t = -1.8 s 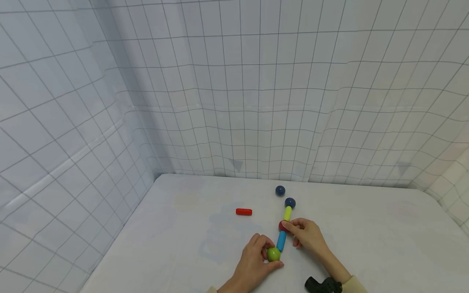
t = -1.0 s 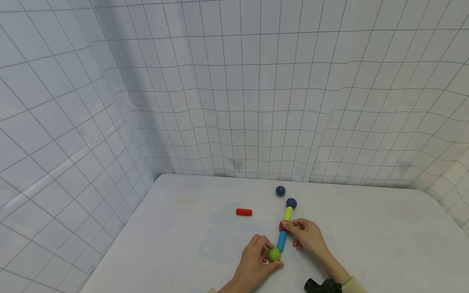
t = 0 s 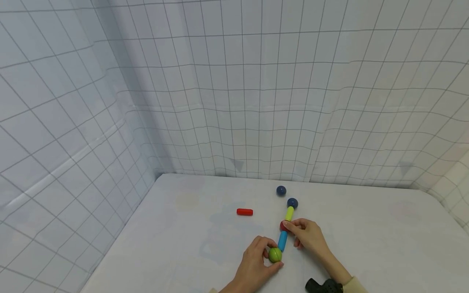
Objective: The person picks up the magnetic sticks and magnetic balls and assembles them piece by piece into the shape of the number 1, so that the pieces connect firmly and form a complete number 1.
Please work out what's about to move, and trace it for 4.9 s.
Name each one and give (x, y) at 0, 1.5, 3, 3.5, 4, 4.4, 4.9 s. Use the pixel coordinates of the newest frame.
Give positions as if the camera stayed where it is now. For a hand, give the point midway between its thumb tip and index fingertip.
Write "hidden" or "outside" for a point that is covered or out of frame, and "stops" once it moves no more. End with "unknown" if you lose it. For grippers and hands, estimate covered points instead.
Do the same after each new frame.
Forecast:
left hand: (272, 254) (273, 254) (266, 240) (248, 218) (243, 210) (242, 212) (241, 216)

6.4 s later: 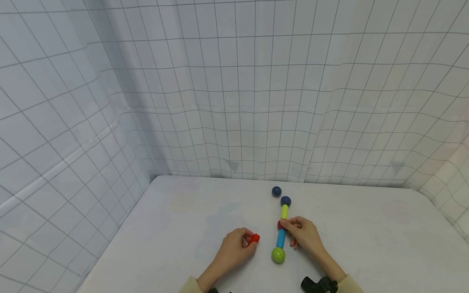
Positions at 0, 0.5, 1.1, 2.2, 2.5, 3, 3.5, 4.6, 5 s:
red magnetic stick: (253, 240) (263, 259) (269, 270) (276, 274) stops
left hand: (247, 241) (257, 256) (263, 266) (270, 269) (271, 270) (272, 271) (273, 270) (266, 261) (264, 252)

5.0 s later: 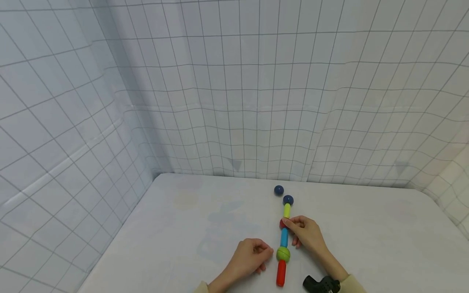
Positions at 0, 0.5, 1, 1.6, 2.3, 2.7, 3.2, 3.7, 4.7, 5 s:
dark blue magnetic ball: (278, 190) (278, 190) (278, 190) (278, 190) (278, 191) (277, 191) (271, 196) (266, 206) (261, 218) (261, 222)
left hand: (265, 250) (263, 216) (261, 197) (267, 187) (273, 187) (272, 188) (265, 193) (261, 203) (256, 217) (255, 220)

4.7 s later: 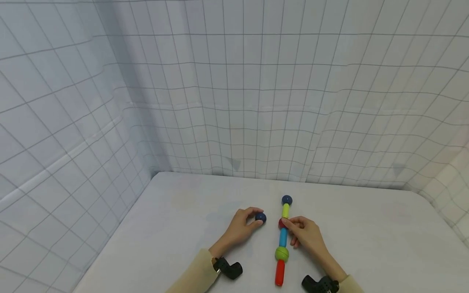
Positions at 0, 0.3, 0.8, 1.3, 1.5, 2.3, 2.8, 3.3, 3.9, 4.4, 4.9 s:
green magnetic ball: (282, 254) (282, 254) (282, 254) (282, 254) (282, 254) (282, 254) (282, 254) (281, 253) (283, 248) (282, 244) (281, 242)
red magnetic stick: (280, 273) (280, 273) (280, 273) (280, 273) (280, 273) (280, 273) (280, 272) (280, 272) (282, 266) (281, 262) (280, 259)
dark blue magnetic ball: (260, 218) (260, 221) (259, 228) (259, 228) (259, 229) (259, 231) (259, 233) (260, 243) (263, 255) (266, 261) (270, 268)
chain of blue ball, yellow stick, red ball and blue stick: (284, 223) (284, 223) (284, 223) (284, 223) (284, 223) (284, 223) (284, 223) (284, 223) (284, 219) (282, 216) (282, 214)
left hand: (255, 217) (255, 220) (254, 226) stops
right hand: (277, 221) (277, 222) (279, 224) (280, 233) (280, 239) (277, 265) (273, 270) (272, 269) (272, 263) (272, 259) (271, 255)

